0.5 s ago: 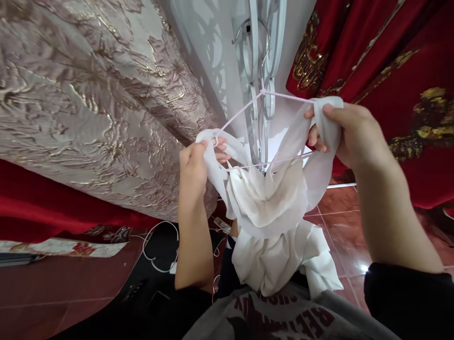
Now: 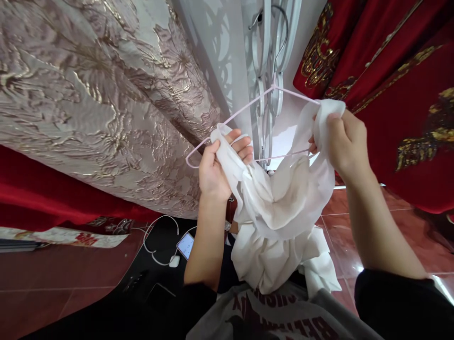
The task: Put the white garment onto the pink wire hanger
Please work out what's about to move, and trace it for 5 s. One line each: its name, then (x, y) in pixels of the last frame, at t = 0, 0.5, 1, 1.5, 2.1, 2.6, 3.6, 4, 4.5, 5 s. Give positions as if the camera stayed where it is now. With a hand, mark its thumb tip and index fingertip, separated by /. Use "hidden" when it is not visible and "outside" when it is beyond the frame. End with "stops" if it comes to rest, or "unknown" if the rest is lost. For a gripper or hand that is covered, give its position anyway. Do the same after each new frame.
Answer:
white garment: (278, 219) (273, 207) (270, 212) (270, 219) (274, 215) (271, 216) (280, 216) (270, 217) (261, 221) (272, 221)
pink wire hanger: (270, 127) (272, 120) (274, 123) (273, 127) (264, 131) (266, 131) (269, 130) (274, 129) (276, 133) (280, 130)
left hand: (214, 137)/(232, 135) (226, 146)/(229, 143) (210, 133)/(219, 143) (230, 174)/(227, 166) (226, 166)/(231, 168) (227, 166)/(232, 167) (230, 162)/(233, 165) (227, 168)/(233, 166) (177, 140)/(202, 136) (226, 126)/(215, 151)

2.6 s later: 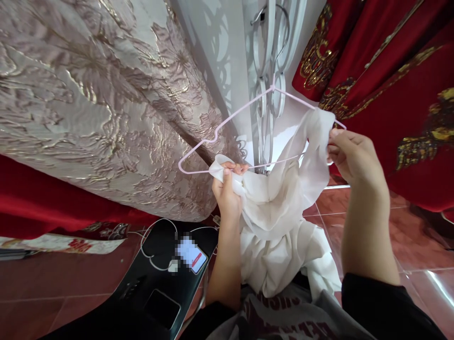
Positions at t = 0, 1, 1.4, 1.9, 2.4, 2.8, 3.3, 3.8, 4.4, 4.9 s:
white garment: (275, 217) (284, 217) (273, 219) (265, 223) (276, 222) (281, 216) (277, 217) (274, 210) (275, 216) (275, 215)
pink wire hanger: (268, 130) (271, 130) (276, 129) (278, 132) (282, 129) (274, 124) (273, 126) (277, 119) (277, 123) (274, 124)
left hand: (229, 167)/(233, 168) (232, 163)/(235, 166) (228, 169)/(234, 166) (177, 140)/(203, 136) (227, 126)/(216, 152) (221, 136)/(222, 145) (220, 138)/(221, 136) (224, 151)/(222, 142) (233, 144)/(231, 142) (239, 150)/(235, 149)
right hand: (327, 129)/(325, 141) (352, 155)/(339, 151) (294, 158)/(286, 156) (296, 161)/(288, 162) (299, 159)/(288, 161) (368, 126)/(359, 123) (344, 97)/(325, 123) (269, 146)/(264, 144) (268, 160)/(263, 160) (270, 163)/(262, 164)

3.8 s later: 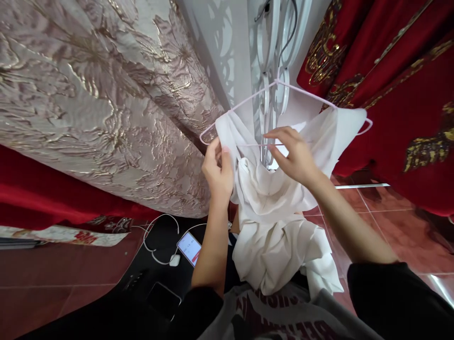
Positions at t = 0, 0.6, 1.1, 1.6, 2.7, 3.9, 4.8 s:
white garment: (275, 210) (275, 216) (275, 215) (277, 214) (278, 215) (281, 212) (269, 219)
pink wire hanger: (280, 117) (280, 122) (277, 123) (275, 123) (272, 126) (269, 128) (288, 124)
left hand: (226, 149)/(224, 140) (235, 143)/(233, 140) (241, 148)/(237, 148) (202, 139)/(204, 134) (222, 161)/(228, 164) (222, 159)/(227, 162) (191, 165)/(196, 163)
right hand: (272, 145)/(267, 143) (270, 159)/(265, 159) (272, 162)/(264, 163) (271, 164)/(263, 165) (324, 145)/(333, 147) unknown

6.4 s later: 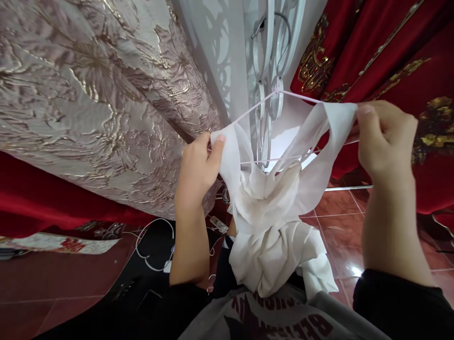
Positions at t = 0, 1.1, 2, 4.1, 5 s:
pink wire hanger: (275, 130) (272, 128) (272, 130) (266, 135) (267, 134)
left hand: (222, 138)/(215, 155) (233, 158)/(237, 156) (223, 161)/(218, 155) (221, 171)/(225, 174) (222, 171)/(225, 174)
right hand: (363, 108)/(343, 128) (269, 167)/(261, 166) (269, 168)/(261, 166) (319, 139)/(315, 155) (322, 137)/(313, 140)

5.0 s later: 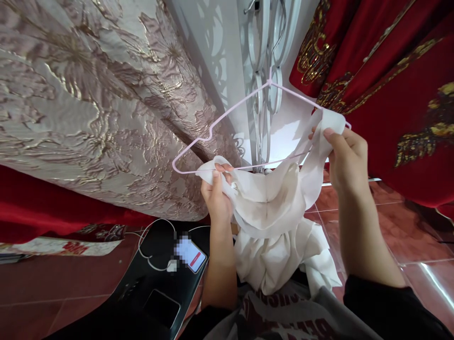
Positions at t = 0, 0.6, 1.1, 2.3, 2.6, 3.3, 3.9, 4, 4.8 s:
white garment: (273, 217) (280, 216) (270, 222) (284, 212) (274, 211) (269, 208) (272, 214) (271, 214) (268, 213)
pink wire hanger: (266, 128) (262, 127) (281, 129) (280, 122) (277, 121) (276, 116) (277, 121) (276, 122) (268, 124)
left hand: (220, 170)/(223, 173) (216, 165)/(219, 169) (232, 176)/(235, 173) (216, 134)/(212, 150) (219, 132)/(209, 157) (230, 153)/(221, 139) (232, 150)/(228, 157) (228, 153)/(227, 153) (185, 168)/(183, 167)
right hand: (325, 130)/(316, 134) (397, 142)/(383, 139) (296, 156)/(299, 160) (376, 103)/(367, 106) (383, 72)/(349, 103) (263, 153)/(255, 147) (262, 158)/(257, 158) stops

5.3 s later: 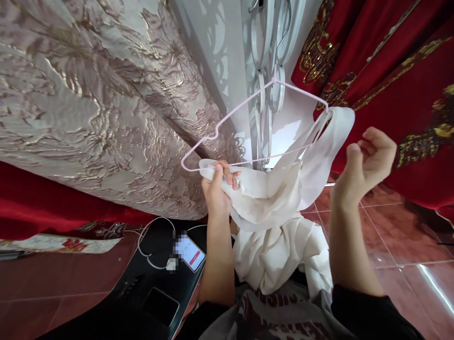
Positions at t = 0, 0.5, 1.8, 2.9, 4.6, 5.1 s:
white garment: (277, 212) (280, 215) (279, 217) (268, 220) (274, 215) (275, 211)
pink wire hanger: (270, 125) (269, 127) (278, 124) (280, 124) (270, 122) (270, 116)
left hand: (220, 163)/(227, 169) (224, 165)/(229, 172) (221, 160)/(228, 169) (219, 120)/(234, 138) (221, 123)/(211, 142) (220, 142)/(208, 130)
right hand: (351, 147)/(360, 133) (342, 127)/(338, 142) (380, 143)/(371, 138) (294, 154)/(296, 159) (333, 109)/(333, 116) (260, 158)/(254, 148)

